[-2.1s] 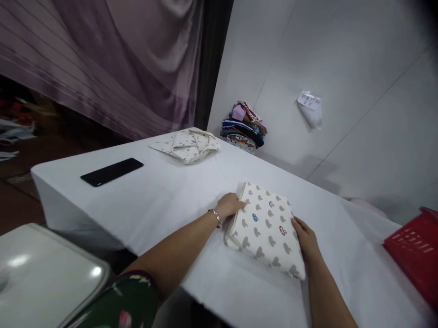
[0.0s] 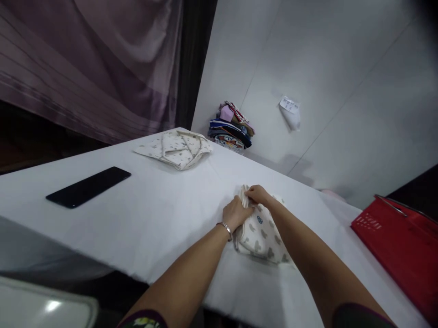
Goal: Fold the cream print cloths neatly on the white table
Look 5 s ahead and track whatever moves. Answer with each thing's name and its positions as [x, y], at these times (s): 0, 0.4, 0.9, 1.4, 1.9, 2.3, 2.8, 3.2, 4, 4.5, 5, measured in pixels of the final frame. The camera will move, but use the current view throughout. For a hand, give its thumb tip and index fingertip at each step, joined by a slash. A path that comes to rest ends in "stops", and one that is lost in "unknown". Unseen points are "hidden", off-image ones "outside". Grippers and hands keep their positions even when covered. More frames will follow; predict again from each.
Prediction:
folded cream print cloth: [266, 224] [266, 223] [266, 224] [267, 223] [266, 225] [265, 221] [265, 223] [269, 221] [273, 226] [274, 225] [275, 222]
left hand: [253, 208]/[241, 204] [252, 206]/[241, 204] [251, 206]/[241, 204] [251, 207]/[241, 204] [247, 206]/[241, 204] [246, 206]/[240, 204] [247, 206]/[240, 205] [248, 207]/[241, 207] [246, 227]/[238, 233] [242, 239]/[237, 245] [262, 231]/[260, 222]
right hand: [245, 194]/[248, 197] [251, 194]/[247, 191] [248, 193]/[245, 191] [247, 190]/[243, 189] [242, 187]/[242, 181] [243, 190]/[239, 189] [245, 193]/[240, 188] [255, 227]/[252, 218] [246, 246]/[245, 228] [246, 249]/[242, 232] [243, 252]/[242, 231]

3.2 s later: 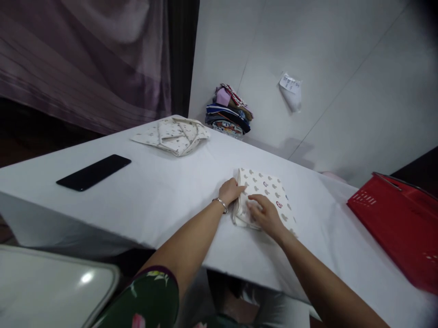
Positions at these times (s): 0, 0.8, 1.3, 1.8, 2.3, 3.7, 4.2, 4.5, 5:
left hand: [245, 188]/[238, 188] [241, 205]/[235, 210] [238, 214]/[233, 219] [256, 207]/[255, 200] [251, 208]/[250, 200] [261, 191]/[254, 181] [257, 192]/[250, 181] [260, 188]/[251, 178] [256, 182]/[249, 172]
right hand: [250, 203]/[247, 196] [242, 221]/[241, 206] [241, 223]/[238, 209] [239, 226]/[238, 208] [270, 210]/[271, 200] [268, 201]/[268, 193] [265, 184]/[267, 178] [264, 186]/[266, 179] [269, 183]/[270, 177]

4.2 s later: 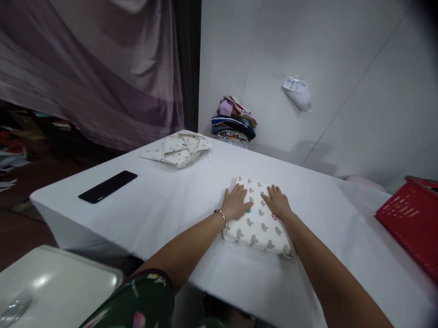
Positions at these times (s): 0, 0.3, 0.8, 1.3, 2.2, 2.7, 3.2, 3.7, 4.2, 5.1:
left hand: [253, 203]/[248, 191] [255, 199]/[248, 188] [253, 192]/[247, 181] [253, 192]/[247, 181] unknown
right hand: [264, 194]/[268, 187] [264, 196]/[267, 188] [269, 192]/[271, 186] [274, 186]/[275, 193] [281, 212]/[290, 205] [285, 234]/[291, 222] [296, 259]/[288, 242] [295, 257]/[285, 244] [265, 240]/[264, 221] [262, 242]/[262, 223]

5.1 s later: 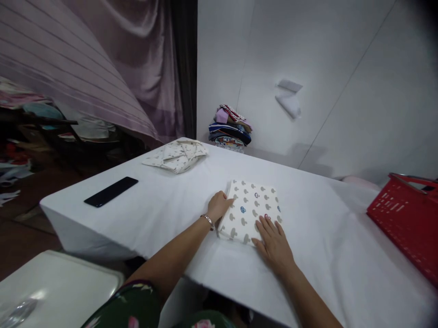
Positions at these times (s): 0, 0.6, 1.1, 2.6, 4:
left hand: [232, 200]/[226, 201] [229, 199]/[226, 204] [233, 206]/[226, 211] [228, 220]/[222, 220] [241, 211]/[240, 201]

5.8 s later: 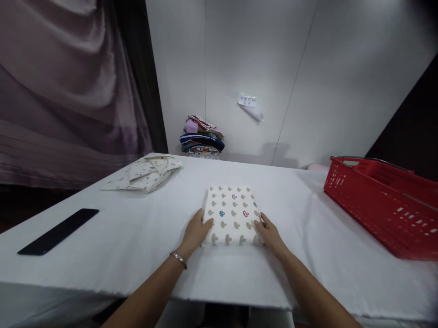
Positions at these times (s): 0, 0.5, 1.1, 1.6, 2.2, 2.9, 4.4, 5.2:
left hand: [210, 219]/[202, 210] [214, 218]/[206, 216] [212, 222]/[200, 213] [206, 228]/[201, 219] [212, 242]/[206, 217] [209, 238]/[204, 221] [221, 230]/[223, 220] [221, 231]/[223, 219]
right hand: [256, 220]/[260, 213] [252, 218]/[258, 208] [256, 221]/[262, 209] [244, 245]/[241, 224] [256, 243]/[243, 230] [259, 245]/[243, 231] [224, 209]/[227, 198] [205, 200]/[207, 193]

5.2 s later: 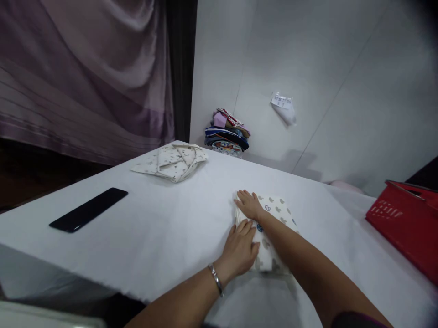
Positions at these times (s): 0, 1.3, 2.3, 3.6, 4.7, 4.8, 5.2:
folded cream print cloth: [267, 230] [271, 230] [296, 235] [296, 235] [295, 234] [295, 233] [273, 226]
left hand: [258, 244]/[258, 229] [246, 231]/[241, 215] [248, 217]/[249, 214] [251, 212]/[250, 203] [258, 208]/[253, 197] [260, 207]/[253, 196] [238, 204]/[232, 191]
right hand: [234, 201]/[235, 194] [291, 234]/[295, 224] [280, 242]/[276, 228] [281, 244]/[275, 232] [295, 284]/[289, 256] [297, 286]/[292, 259] [291, 284]/[276, 260]

